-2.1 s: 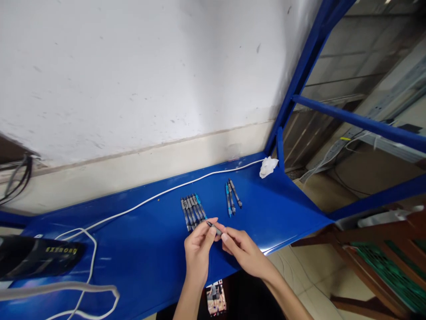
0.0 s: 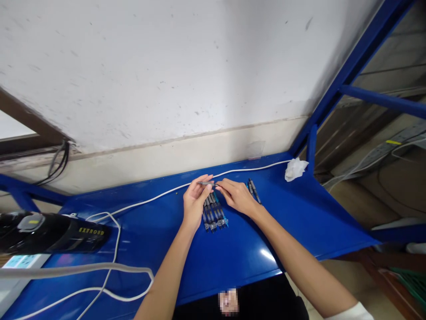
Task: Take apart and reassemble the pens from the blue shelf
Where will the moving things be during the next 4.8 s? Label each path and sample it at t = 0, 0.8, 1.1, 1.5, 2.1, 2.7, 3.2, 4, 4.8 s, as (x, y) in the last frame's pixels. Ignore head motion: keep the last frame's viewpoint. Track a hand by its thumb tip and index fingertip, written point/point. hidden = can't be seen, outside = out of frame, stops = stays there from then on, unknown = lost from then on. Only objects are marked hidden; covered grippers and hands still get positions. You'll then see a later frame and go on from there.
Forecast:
grey and blue pen: (208, 183) (194, 183) (193, 182) (204, 184) (208, 183) stops
left hand: (211, 186)/(209, 179) (192, 179)/(193, 181) (187, 178)/(189, 180) (206, 182)/(206, 182) (212, 187)/(209, 179) (214, 188)/(212, 181) (214, 187)/(212, 184) (213, 188)/(209, 181) (211, 186)/(208, 180)

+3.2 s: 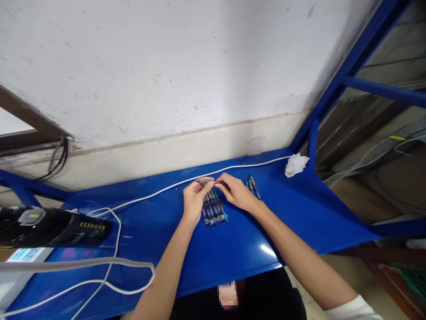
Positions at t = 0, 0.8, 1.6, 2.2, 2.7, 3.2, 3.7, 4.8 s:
grey and blue pen: (208, 180) (207, 181) (207, 180) (206, 179) (204, 179) (208, 181) (213, 179) (256, 173)
left hand: (213, 183)/(211, 179) (212, 183)/(208, 176) (211, 182)/(207, 176) (209, 181)/(205, 174) (207, 180)/(203, 174) (209, 182)/(204, 176) (214, 184)/(209, 176) (203, 190)/(201, 190)
right hand: (217, 186)/(216, 187) (218, 185)/(216, 190) (217, 183)/(217, 190) (218, 179)/(217, 188) (217, 181)/(216, 186) (220, 176)/(219, 186) (224, 172)/(225, 177) (268, 153)/(267, 170)

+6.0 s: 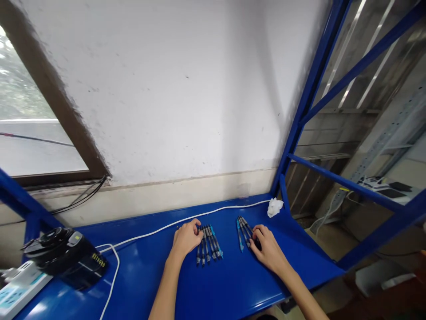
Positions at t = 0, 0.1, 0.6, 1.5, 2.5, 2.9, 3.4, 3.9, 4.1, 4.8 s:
grey and blue pen: (256, 238) (256, 238) (254, 242) (249, 231) stops
grey and blue pen: (199, 250) (199, 250) (195, 246) (203, 216) (202, 217) (203, 214) (202, 215) (202, 215) (200, 216) (193, 215)
left hand: (199, 233)/(201, 227) (199, 233)/(202, 227) (200, 231)/(199, 228) (204, 217)/(203, 216) (200, 213)/(201, 213) (199, 213)/(200, 209) (203, 215)/(202, 212) (205, 216)/(203, 213) (203, 215)/(202, 215) (189, 210)/(189, 213)
right hand: (253, 240)/(254, 241) (254, 242)/(255, 243) (250, 244)/(250, 243) (210, 221)/(207, 222) (205, 224)/(206, 227) (208, 222)/(209, 224) (209, 221)/(207, 225) (208, 222)/(206, 219) (208, 222)/(206, 222) (210, 220)/(206, 218)

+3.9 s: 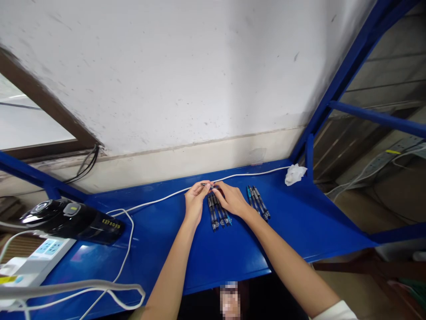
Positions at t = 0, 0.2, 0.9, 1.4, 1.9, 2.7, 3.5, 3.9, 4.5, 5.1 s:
grey and blue pen: (207, 184) (205, 185) (197, 184) (199, 185) (203, 185) (199, 183) (205, 185) stops
left hand: (210, 185)/(209, 182) (209, 184)/(208, 184) (192, 179)/(193, 182) (195, 180)/(196, 182) (200, 181)/(205, 181) (204, 183)/(200, 179) (213, 186)/(212, 183) stops

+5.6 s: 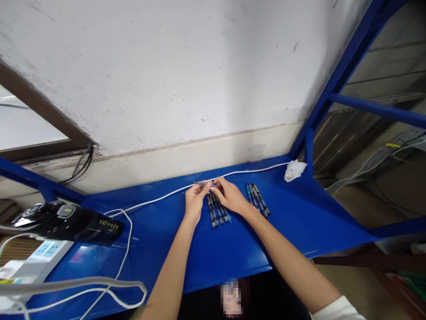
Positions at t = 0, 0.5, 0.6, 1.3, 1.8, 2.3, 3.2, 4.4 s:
grey and blue pen: (205, 183) (204, 182) (203, 182) (206, 183) (205, 182) (207, 181) (250, 178) (271, 196)
grey and blue pen: (211, 212) (211, 212) (211, 212) (211, 212) (211, 212) (211, 212) (211, 212) (208, 192)
left hand: (211, 184)/(210, 181) (208, 183)/(208, 181) (207, 183)/(208, 181) (205, 182)/(206, 181) (205, 182)/(206, 181) (207, 182)/(210, 180) (207, 197)/(207, 194) (195, 184)/(196, 181)
right hand: (214, 188)/(213, 188) (214, 187)/(214, 192) (213, 187)/(213, 190) (213, 186)/(214, 185) (215, 182)/(217, 191) (217, 180)/(220, 186) (263, 165)/(260, 179) (270, 204)/(265, 190)

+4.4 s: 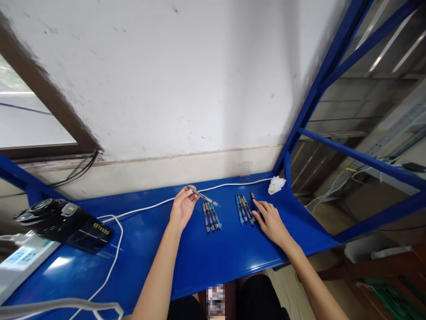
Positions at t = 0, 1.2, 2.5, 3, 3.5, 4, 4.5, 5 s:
grey and blue pen: (204, 197) (208, 196) (200, 192) (200, 191) (200, 191) (199, 192) (200, 191) (190, 190)
left hand: (192, 191)/(193, 189) (198, 193)/(198, 188) (196, 189)/(197, 188) (201, 190)/(200, 188) (202, 191)/(200, 190) (201, 190)/(199, 194) (203, 191)/(201, 191) (188, 186)/(188, 188)
right hand: (256, 213)/(252, 201) (219, 200)/(216, 193) (207, 199)/(205, 201) (208, 198)/(204, 196) (208, 198)/(207, 197) (207, 198)/(205, 199) (207, 199)/(205, 197) (209, 197)/(205, 194)

